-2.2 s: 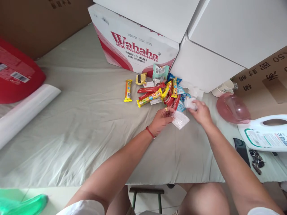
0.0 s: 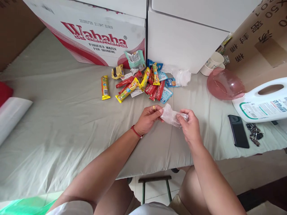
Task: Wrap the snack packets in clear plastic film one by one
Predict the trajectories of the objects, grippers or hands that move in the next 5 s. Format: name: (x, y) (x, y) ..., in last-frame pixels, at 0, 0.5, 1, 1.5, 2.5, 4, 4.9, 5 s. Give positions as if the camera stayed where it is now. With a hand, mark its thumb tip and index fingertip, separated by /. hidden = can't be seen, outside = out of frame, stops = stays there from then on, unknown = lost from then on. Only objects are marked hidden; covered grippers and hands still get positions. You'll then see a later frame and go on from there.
clear plastic film sheet: (172, 116) (171, 121) (171, 118) (172, 123) (179, 115) (176, 108) (183, 110) (183, 110)
left hand: (165, 111)/(163, 115) (166, 113)/(163, 116) (165, 115)/(162, 116) (158, 104)/(156, 105) (176, 129)/(175, 130) (152, 105)/(149, 105) (168, 128)/(176, 120) (168, 128)/(176, 119)
right hand: (179, 113)/(182, 111) (179, 114)/(179, 115) (176, 117)/(178, 118) (186, 112)/(188, 113) (191, 109)/(191, 112) (201, 116)/(202, 118) (200, 115)/(200, 118) (199, 113)/(198, 117)

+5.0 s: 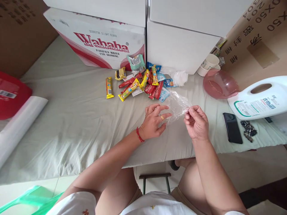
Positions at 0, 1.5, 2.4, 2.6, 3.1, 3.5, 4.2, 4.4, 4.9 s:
clear plastic film sheet: (177, 106) (171, 103) (172, 116) (168, 121) (163, 123) (166, 126) (168, 125) (170, 124) (174, 123)
left hand: (165, 123)/(172, 115) (159, 122)/(156, 122) (166, 107)/(161, 106) (159, 107)/(158, 114) (136, 112)/(137, 119) (139, 120)/(139, 121) (146, 125)/(152, 118) (152, 118)/(151, 117) (153, 125)/(151, 117)
right hand: (190, 108)/(191, 112) (191, 106)/(195, 107) (173, 119)/(169, 119) (177, 119)/(173, 119) (186, 124)/(186, 127) (184, 111)/(187, 102) (182, 100)/(181, 104) (184, 97)/(184, 101) (193, 96)/(193, 97)

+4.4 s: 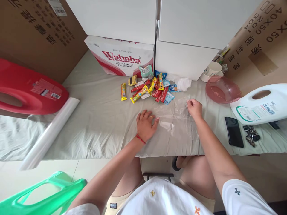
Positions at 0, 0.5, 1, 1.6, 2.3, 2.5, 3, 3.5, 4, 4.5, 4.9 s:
clear plastic film sheet: (173, 124) (176, 124) (179, 122) (177, 130) (176, 128) (175, 128) (169, 127) (168, 128) stops
mint green snack packet: (146, 72) (146, 72) (146, 72) (146, 72) (146, 72) (146, 72) (146, 72) (146, 72) (147, 72) (173, 91) (175, 113)
left hand: (157, 118)/(156, 118) (158, 124)/(156, 117) (157, 120)/(156, 117) (160, 113)/(152, 104) (154, 116)/(157, 117) (154, 118)/(157, 120) (156, 128)/(157, 121) (156, 130)/(155, 120) unknown
right hand: (187, 101)/(187, 105) (196, 100)/(196, 101) (162, 138)/(162, 133) (153, 150)/(149, 152) (154, 147)/(149, 149) (154, 145)/(148, 146) (167, 142)/(164, 134) (189, 119)/(190, 115) (151, 67)/(154, 71) (176, 88)/(182, 92) (182, 120)/(179, 120)

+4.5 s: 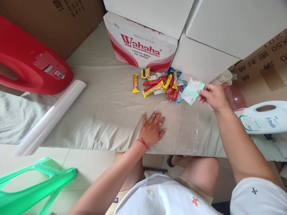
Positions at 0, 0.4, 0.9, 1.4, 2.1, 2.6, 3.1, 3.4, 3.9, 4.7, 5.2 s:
clear plastic film sheet: (176, 130) (176, 128) (177, 129) (176, 128) (177, 131) (180, 132) (186, 136) (185, 134) (176, 131) stops
mint green snack packet: (192, 91) (188, 114) (173, 120) (176, 122) (173, 126) (175, 126) (180, 131) (180, 131) (173, 129) (171, 129) (171, 127)
left hand: (166, 129)/(165, 118) (166, 129)/(165, 118) (166, 129)/(165, 118) (165, 129)/(165, 118) (156, 113)/(155, 112) (172, 106)/(169, 107) (179, 122)/(182, 122) (181, 128)/(182, 127) (169, 119)/(174, 119) (166, 113)/(164, 112) (165, 111)/(163, 112)
right hand: (195, 90)/(200, 94) (194, 121)/(190, 121) (172, 125)/(175, 113) (170, 137)/(173, 123) (166, 159)/(162, 160) (197, 144)/(195, 144) (204, 133)/(203, 131) (190, 121)/(192, 122) (180, 133)/(179, 134) (177, 163)/(171, 157) (187, 138)/(188, 136)

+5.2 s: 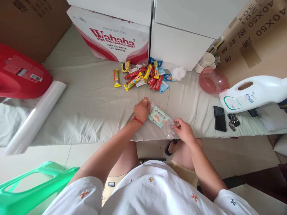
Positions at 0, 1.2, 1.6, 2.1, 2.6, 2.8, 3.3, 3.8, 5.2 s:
clear plastic film sheet: (161, 120) (164, 124) (163, 123) (158, 118) (160, 117) (162, 119) (160, 119) (162, 126) (168, 115)
mint green snack packet: (158, 117) (158, 116) (159, 117) (157, 118) (159, 117) (162, 119) (160, 119) (162, 126) (168, 115)
left hand: (149, 102)/(148, 103) (158, 122)/(161, 120) (157, 124)/(162, 123) (152, 126)/(159, 126) (156, 119)/(151, 114) (154, 119)/(153, 115) (159, 118)/(150, 112) (157, 115)/(152, 124) (153, 117)/(157, 120)
right hand: (172, 125)/(174, 123) (173, 123)/(176, 121) (169, 127)/(174, 129) (161, 115)/(162, 113) (165, 122)/(163, 117) (166, 115)/(169, 111) (165, 111)/(164, 113) (170, 113)/(164, 117) (167, 120)/(166, 121)

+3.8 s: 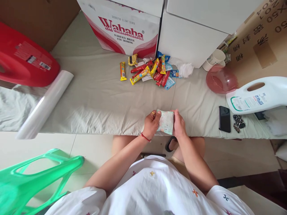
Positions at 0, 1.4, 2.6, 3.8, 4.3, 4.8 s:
clear plastic film sheet: (165, 122) (172, 112) (168, 128) (220, 84) stops
mint green snack packet: (165, 122) (172, 112) (168, 126) (220, 84) stops
clear plastic film sheet: (176, 63) (176, 63) (176, 63) (176, 63) (176, 62) (188, 46)
left hand: (162, 111)/(157, 119) (159, 112)/(162, 115) (164, 129)/(157, 134) (125, 118)/(126, 121) (125, 117)/(124, 119) (125, 116)/(123, 119)
right hand: (176, 109)/(169, 113) (172, 116)/(170, 117) (172, 135)/(175, 142) (177, 103)/(176, 106) (180, 61)/(180, 61) (186, 50)/(183, 51)

